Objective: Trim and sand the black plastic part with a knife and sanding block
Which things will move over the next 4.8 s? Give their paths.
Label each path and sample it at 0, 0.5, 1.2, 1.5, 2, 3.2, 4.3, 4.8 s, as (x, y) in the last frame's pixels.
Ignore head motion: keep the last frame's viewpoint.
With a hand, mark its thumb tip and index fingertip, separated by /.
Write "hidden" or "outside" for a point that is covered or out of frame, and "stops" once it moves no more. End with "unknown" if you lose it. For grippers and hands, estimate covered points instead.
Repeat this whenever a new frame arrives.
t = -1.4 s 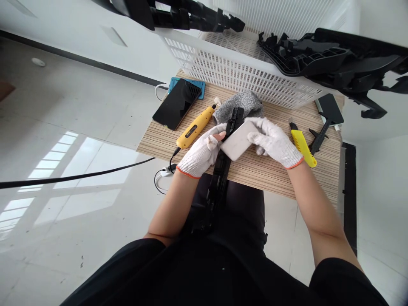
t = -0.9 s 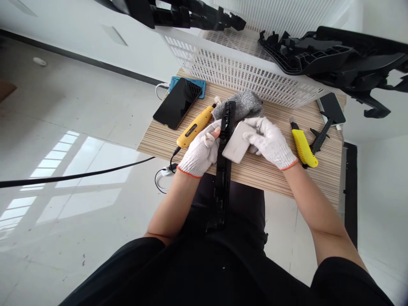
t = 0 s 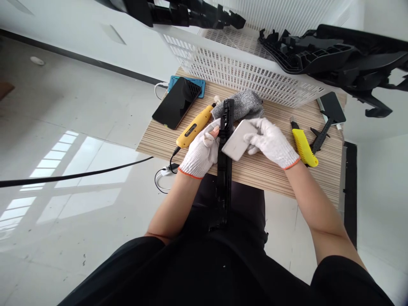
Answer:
white and gray sanding block: (240, 140) (236, 157) (237, 153) (239, 152) (243, 137) (246, 130) (239, 147) (241, 140)
right hand: (239, 142)/(243, 130) (238, 151)/(239, 138) (239, 149)/(240, 135) (239, 150)/(242, 137) (238, 138)/(248, 135) (240, 130)/(253, 123) (237, 143)/(242, 131) (233, 141)/(244, 137)

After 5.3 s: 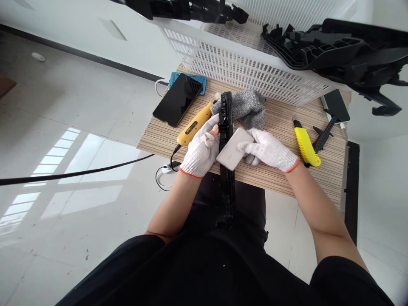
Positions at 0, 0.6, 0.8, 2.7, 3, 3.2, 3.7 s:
white and gray sanding block: (235, 149) (238, 144) (233, 147) (253, 151) (251, 154) (243, 151) (236, 146)
right hand: (232, 143)/(243, 140) (234, 137)/(248, 143) (232, 144)/(246, 150) (255, 148)/(259, 143) (255, 165)/(260, 148) (245, 155)/(244, 138) (238, 143)/(236, 124)

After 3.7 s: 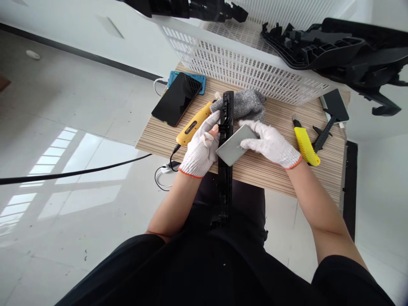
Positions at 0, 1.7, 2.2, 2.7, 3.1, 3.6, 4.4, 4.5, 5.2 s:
long black plastic part: (224, 158) (225, 151) (227, 145) (227, 141) stops
white and gray sanding block: (237, 145) (247, 124) (248, 142) (252, 129) (245, 144) (250, 128) (259, 119) (250, 128) (251, 126)
left hand: (218, 122)/(222, 113) (230, 132)/(233, 120) (236, 138)/(238, 121) (233, 134)/(235, 118) (236, 134)/(241, 121) (232, 133)/(240, 120) (233, 135)/(240, 123) stops
right hand: (239, 142)/(236, 123) (248, 120)/(254, 118) (248, 135)/(252, 127) (252, 126)/(253, 113) (243, 136)/(244, 120) (246, 128)/(249, 112) (265, 113)/(266, 95) (257, 122)/(251, 109) (255, 122)/(251, 107)

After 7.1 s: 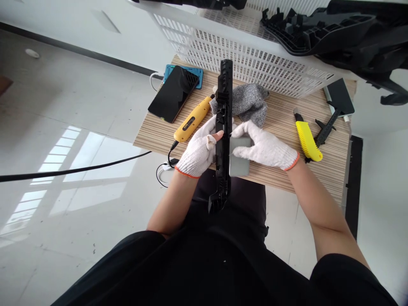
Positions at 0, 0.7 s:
white and gray sanding block: (240, 156) (239, 146)
right hand: (235, 151)/(234, 137) (233, 140)/(236, 124)

